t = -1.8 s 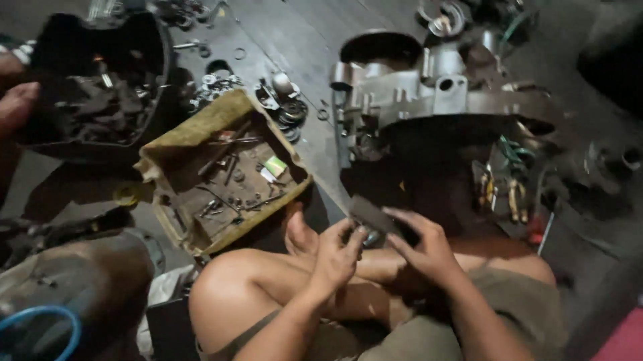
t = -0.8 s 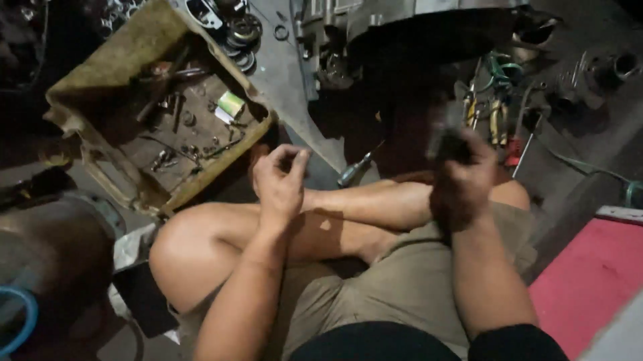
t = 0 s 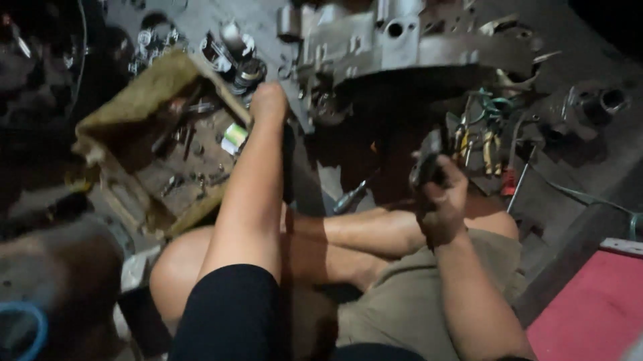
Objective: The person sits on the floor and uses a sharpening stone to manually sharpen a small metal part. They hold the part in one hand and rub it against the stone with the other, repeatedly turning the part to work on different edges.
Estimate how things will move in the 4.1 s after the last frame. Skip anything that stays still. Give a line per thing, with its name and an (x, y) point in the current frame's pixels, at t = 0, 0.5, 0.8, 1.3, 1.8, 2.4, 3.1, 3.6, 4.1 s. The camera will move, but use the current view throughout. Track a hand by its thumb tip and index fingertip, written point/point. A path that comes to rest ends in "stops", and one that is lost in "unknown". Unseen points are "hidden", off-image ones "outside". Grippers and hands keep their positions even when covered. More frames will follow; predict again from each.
dark grey sharpening stone: (428, 162) (403, 159) (396, 161) (381, 170) (343, 185) (373, 179) (344, 191) (359, 178) (344, 181)
small metal pin: hidden hidden hidden hidden (319, 180) (342, 195) (327, 195) stops
left hand: (278, 94)/(275, 95) (269, 91)/(268, 97) (267, 90)/(265, 93) (277, 121)/(271, 118) (317, 184)/(317, 164) (343, 202)/(337, 197) (330, 197)/(334, 209) (320, 193)/(331, 209) (321, 194)/(331, 209)
right hand: (420, 189)/(427, 163) (403, 181)/(400, 159) (395, 186)/(394, 162) (388, 190)/(383, 164) (331, 211)/(341, 178) (347, 195)/(349, 185) (344, 205)/(352, 186) (356, 193)/(371, 178) (340, 201)/(357, 181)

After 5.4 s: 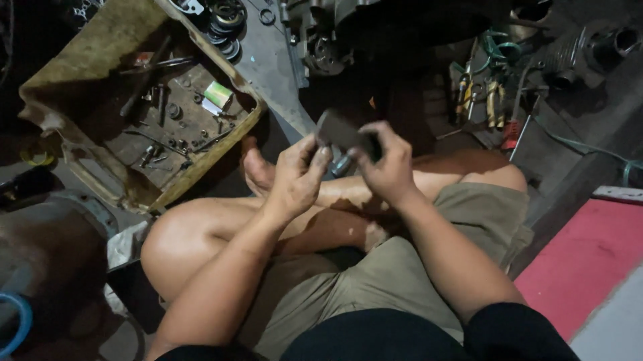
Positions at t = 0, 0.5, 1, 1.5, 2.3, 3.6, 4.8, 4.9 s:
dark grey sharpening stone: (347, 136) (350, 133) (361, 128) (360, 126) (359, 144) (357, 137) (348, 133) (350, 137)
left hand: (328, 148)/(332, 163) (338, 159)/(327, 165) (331, 157)/(322, 162) (330, 154)/(321, 158) (326, 151)/(319, 154) (327, 148)/(319, 147) (322, 146)/(315, 148) (322, 148)/(315, 147)
right hand: (346, 149)/(360, 133) (353, 148)/(362, 133) (365, 142)/(369, 133) (361, 143)/(370, 132) (359, 159)/(368, 140) (359, 152)/(365, 137) (351, 146)/(360, 137) (351, 156)/(359, 141)

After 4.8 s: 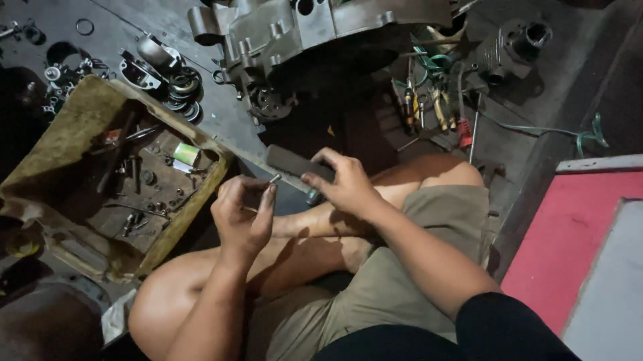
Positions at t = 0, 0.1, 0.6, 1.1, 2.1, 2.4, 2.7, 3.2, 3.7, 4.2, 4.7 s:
dark grey sharpening stone: (298, 166) (301, 170) (301, 176) (304, 179) (304, 180) (319, 197) (322, 207) (326, 219) (329, 211) (322, 203) (318, 202)
small metal pin: (274, 179) (272, 180) (269, 185) (270, 184) (270, 180) (291, 190) (308, 198) (309, 206) (298, 205) (303, 205) (303, 197)
left hand: (273, 186)/(267, 188) (274, 187)/(267, 188) (272, 184)/(264, 191) (271, 185)/(267, 185) (269, 185)/(269, 181) (284, 190)/(283, 188) (306, 203)/(306, 202) (303, 206)/(303, 206) (296, 205)/(302, 202) (299, 207)/(306, 202) (298, 203)/(301, 195)
right hand: (302, 179)/(311, 167) (305, 187)/(310, 171) (306, 192)/(309, 177) (305, 194)/(310, 176) (305, 193)/(309, 175) (317, 176)/(308, 185) (312, 185)/(309, 181) (316, 203)/(305, 182) (322, 194)/(314, 172) (322, 174)/(310, 147) (317, 172)/(307, 143)

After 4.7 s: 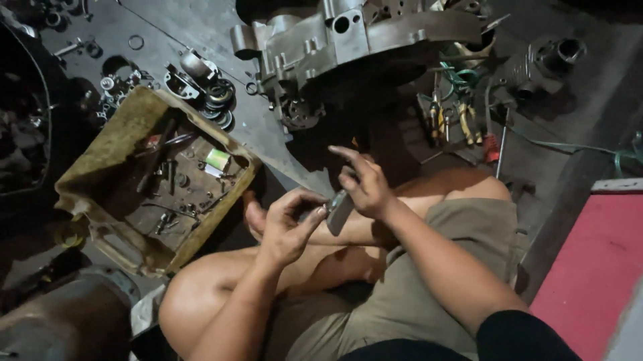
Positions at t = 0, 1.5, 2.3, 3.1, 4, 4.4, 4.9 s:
dark grey sharpening stone: (342, 211) (342, 209) (346, 217) (351, 218) (359, 203) (315, 246) outside
small metal pin: (328, 206) (329, 204) (336, 212) (337, 219) (337, 219) (302, 292) outside
left hand: (322, 211)/(325, 204) (328, 207)/(330, 204) (337, 225)/(342, 202) (337, 224)/(336, 218) (346, 225)/(341, 225) (306, 307)/(307, 282) outside
right hand: (342, 182)/(333, 154) (340, 182)/(334, 154) (343, 183)/(332, 151) (337, 217)/(325, 174) (340, 226)/(324, 191) (298, 261)/(285, 237) (128, 354)/(28, 294)

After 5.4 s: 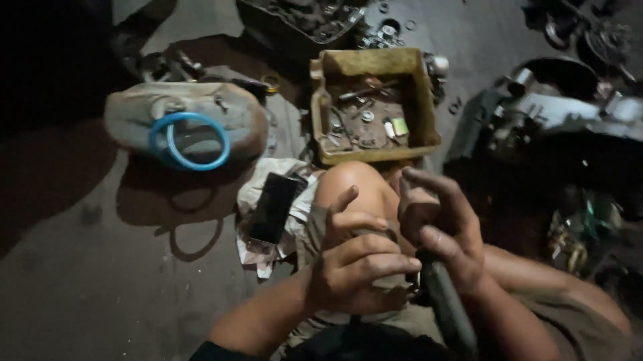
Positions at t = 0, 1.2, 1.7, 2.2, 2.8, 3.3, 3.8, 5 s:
dark grey sharpening stone: (442, 291) (524, 338) (502, 332) (422, 295) (385, 279) (440, 302) (535, 292) (539, 292)
small metal pin: (417, 280) (523, 317) hidden hidden hidden hidden hidden (549, 294)
left hand: (411, 285)/(414, 265) (512, 320)/(533, 307) (487, 344)/(503, 328) (389, 304)/(397, 285) (364, 269)/(357, 250) (411, 285)/(423, 263) (532, 296)/(559, 278) (550, 304)/(557, 278)
right hand: (422, 234)/(409, 172) (526, 280)/(523, 221) (503, 274)/(498, 209) (398, 226)/(382, 152) (359, 213)/(329, 151) (436, 256)/(420, 190) (574, 253)/(552, 204) (587, 258)/(570, 211)

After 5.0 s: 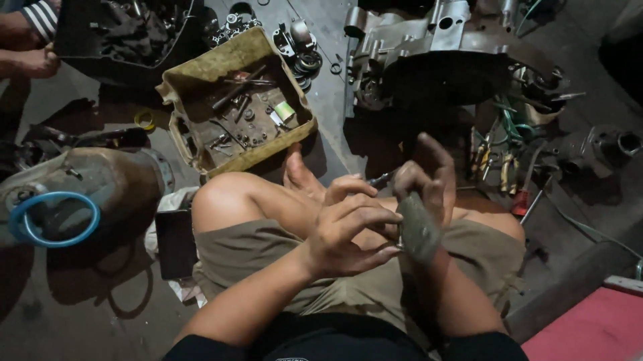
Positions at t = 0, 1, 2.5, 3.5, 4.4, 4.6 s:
dark grey sharpening stone: (418, 229) (410, 241) (402, 234) (411, 279) (409, 161) (404, 167)
small metal pin: (400, 235) (394, 242) (396, 259) (394, 263) (395, 153) (393, 167)
left hand: (404, 244)/(402, 217) (393, 251)/(394, 226) (398, 268)/(404, 242) (387, 273)/(393, 246) (395, 170)/(393, 142) (397, 182)/(396, 157)
right hand: (440, 180)/(424, 137) (423, 193)/(411, 143) (408, 194)/(398, 133) (411, 242)/(389, 170) (418, 174)/(426, 135) (419, 174)/(411, 132)

